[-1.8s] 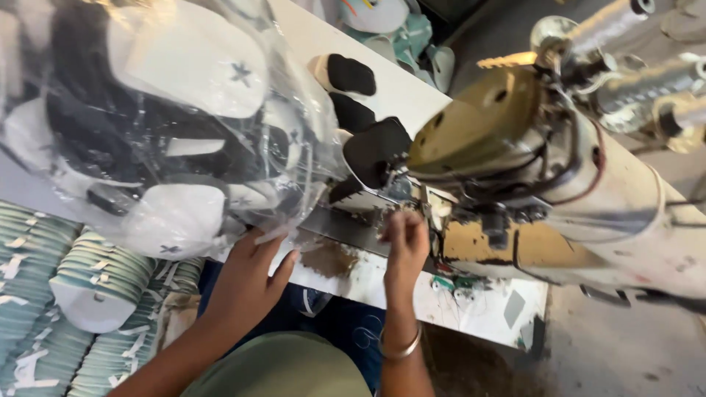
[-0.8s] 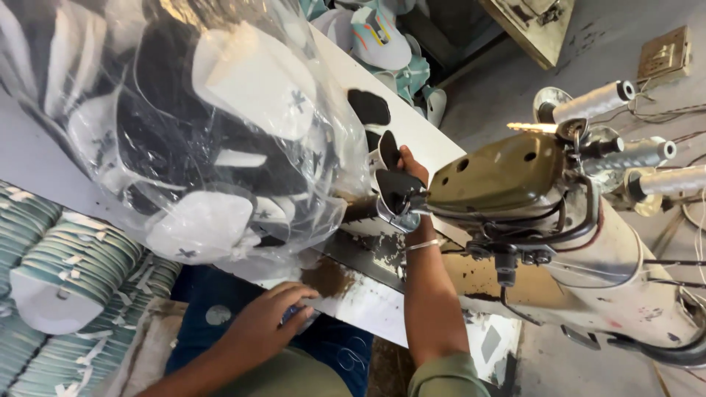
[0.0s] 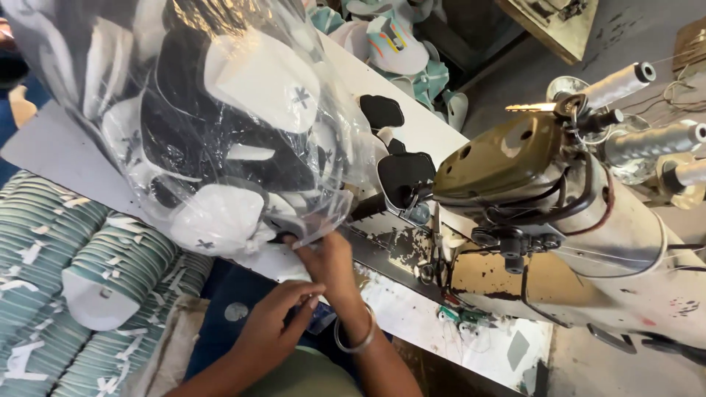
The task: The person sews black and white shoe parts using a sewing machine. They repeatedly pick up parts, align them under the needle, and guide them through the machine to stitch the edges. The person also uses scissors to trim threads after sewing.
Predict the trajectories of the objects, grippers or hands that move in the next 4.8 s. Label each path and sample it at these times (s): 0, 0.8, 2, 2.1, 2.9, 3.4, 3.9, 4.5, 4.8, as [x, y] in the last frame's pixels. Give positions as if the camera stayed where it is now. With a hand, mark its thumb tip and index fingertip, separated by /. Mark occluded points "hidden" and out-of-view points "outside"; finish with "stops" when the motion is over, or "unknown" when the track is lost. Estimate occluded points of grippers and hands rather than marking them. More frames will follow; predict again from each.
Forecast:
black and white shoe part: [285, 236] [350, 269] [323, 275] [331, 276] [336, 294] [334, 281] [339, 288] [358, 284] [368, 247]
left hand: [312, 303]/[319, 288] [348, 288]/[355, 264] [328, 306]/[329, 278] [333, 307]/[333, 281] [329, 336]/[335, 307] [320, 301]/[333, 283] [335, 295]/[343, 278] [364, 317]/[376, 286] [387, 279]/[386, 237]
right hand: [292, 244]/[306, 227] [366, 319]/[385, 305] [390, 302]/[406, 285] [362, 314]/[371, 299] [420, 282]/[418, 279] [353, 319]/[359, 312] [354, 314]/[356, 314] [382, 292]/[378, 282] [388, 248]/[390, 244]

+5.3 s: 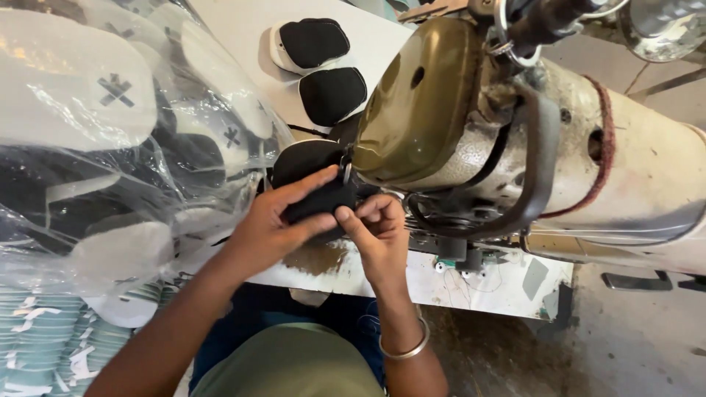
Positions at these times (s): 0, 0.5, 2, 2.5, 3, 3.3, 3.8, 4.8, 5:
black and white shoe part: [311, 190] [316, 174] [312, 172] [326, 138] [324, 125] stops
black and white shoe part: hidden hidden hidden hidden outside outside outside [293, 285] [285, 279]
left hand: [329, 225]/[333, 172] [316, 215]/[337, 151] [328, 215]/[325, 185] [336, 175]/[339, 143] [276, 252]/[254, 196] [178, 299]/[141, 247] outside [287, 298]/[299, 274] [282, 290]/[293, 263]
right hand: [344, 216]/[364, 216] [341, 215]/[360, 220] [350, 204]/[373, 214] [590, 266]/[625, 283] [562, 258]/[586, 267] [365, 263]/[380, 258] [362, 288]/[355, 287] [323, 303]/[317, 275] [314, 315]/[317, 284]

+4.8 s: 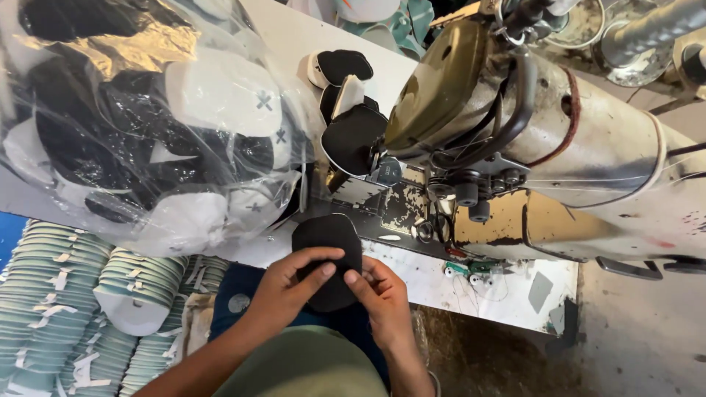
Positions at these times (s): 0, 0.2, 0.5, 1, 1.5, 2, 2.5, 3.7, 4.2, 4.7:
black and white shoe part: [328, 260] [319, 258] [322, 261] [319, 258] [341, 256] [351, 193] [348, 179] [334, 170] [339, 183] [347, 151]
left hand: [326, 264]/[335, 247] [321, 258]/[329, 240] [333, 288]/[340, 265] [333, 288]/[339, 256] [356, 292]/[363, 251] [375, 219]/[365, 171] [360, 211]/[364, 163] [337, 183]/[327, 157] [347, 219]/[344, 201] [361, 186]/[358, 160]
right hand: [352, 276]/[345, 257] [341, 292]/[343, 268] [347, 297]/[350, 276] [350, 305]/[353, 282] [376, 254]/[386, 248] [380, 185]/[398, 196] [369, 207]/[388, 209] [370, 194]/[392, 205] [376, 192]/[393, 203] [452, 218]/[465, 216]

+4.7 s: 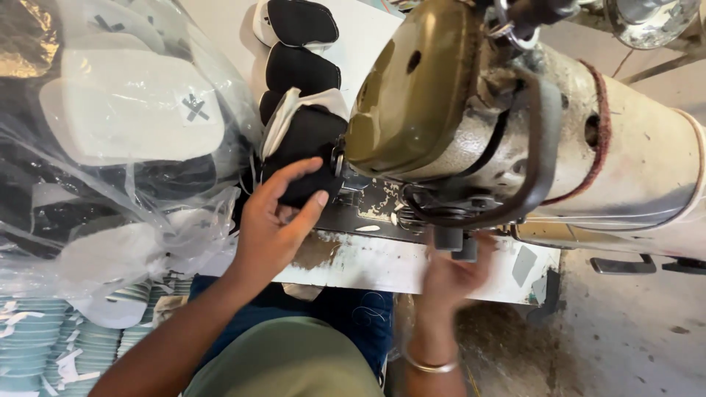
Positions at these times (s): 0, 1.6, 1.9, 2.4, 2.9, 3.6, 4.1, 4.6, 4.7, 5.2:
black and white shoe part: [303, 152] [311, 121] stops
black-handled scissors: [420, 195] [420, 195] [420, 195] [420, 195] [420, 195] [420, 195] [420, 195] [430, 190] [430, 202] [358, 314]
left hand: [322, 198]/[317, 164] [338, 206]/[334, 209] [336, 215]/[335, 209] [353, 180]/[320, 141] [362, 280]/[364, 283] [328, 298]/[329, 304] [348, 275]/[357, 260] [297, 271]/[307, 264] [291, 269]/[299, 259] [281, 266]/[287, 258]
right hand: [436, 227]/[452, 222] outside outside outside outside [358, 288]/[352, 268] [358, 329]/[355, 310] [422, 202]/[432, 195] [429, 211]/[426, 207] [362, 356]/[384, 310]

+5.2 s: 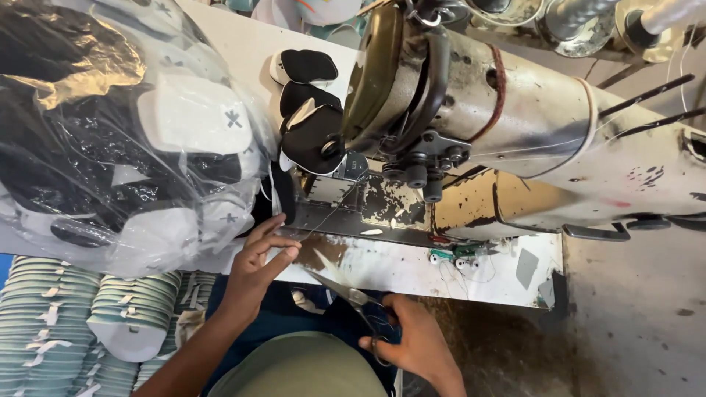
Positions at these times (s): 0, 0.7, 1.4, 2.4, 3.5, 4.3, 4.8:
black-handled scissors: [359, 299] [407, 232] hidden [383, 245] stops
left hand: [292, 254]/[297, 249] [290, 251]/[299, 253] [308, 230]/[310, 223] [319, 165]/[311, 161] [323, 225]/[318, 217] [324, 160]/[320, 146] [323, 159]/[319, 147]
right hand: [364, 340]/[382, 301] [403, 261]/[417, 251] [337, 228]/[341, 215] [349, 162]/[355, 156] [344, 223]/[341, 210] [357, 169]/[361, 162] [353, 168]/[355, 161]

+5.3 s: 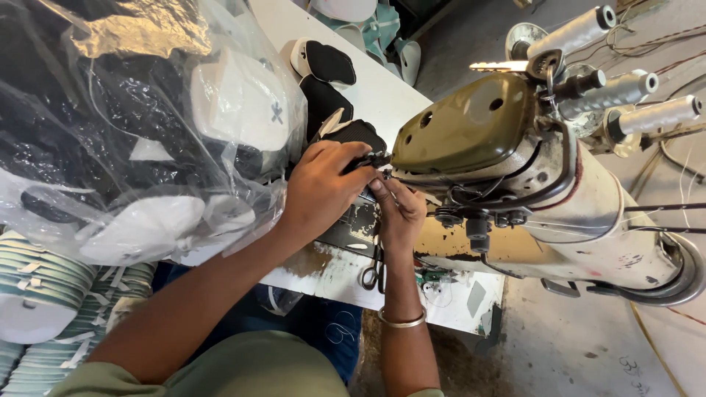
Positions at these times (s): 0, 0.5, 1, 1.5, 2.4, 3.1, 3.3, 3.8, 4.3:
black and white shoe part: [355, 140] [355, 140] [345, 148] [331, 179] [350, 147] [341, 158] stops
black and white shoe part: hidden hidden hidden hidden hidden [282, 208] [269, 211] [299, 252] [302, 277]
black-handled scissors: [376, 260] [376, 260] [376, 260] [376, 260] [376, 260] [383, 237] [386, 225] [388, 239] [388, 239]
left hand: [365, 179]/[371, 169] [356, 208]/[360, 195] [348, 177]/[356, 150] [332, 221]/[336, 187] [347, 179]/[359, 152] [272, 261]/[267, 243] [273, 232]/[247, 224] [274, 282]/[266, 259] [303, 305]/[314, 286]
right hand: [371, 184]/[374, 179] [364, 196]/[368, 188] [399, 216]/[395, 218] [378, 181]/[383, 185] [529, 268]/[544, 284] [373, 242]/[388, 232] [374, 228]/[389, 222] [317, 287]/[317, 266] [322, 312]/[329, 286]

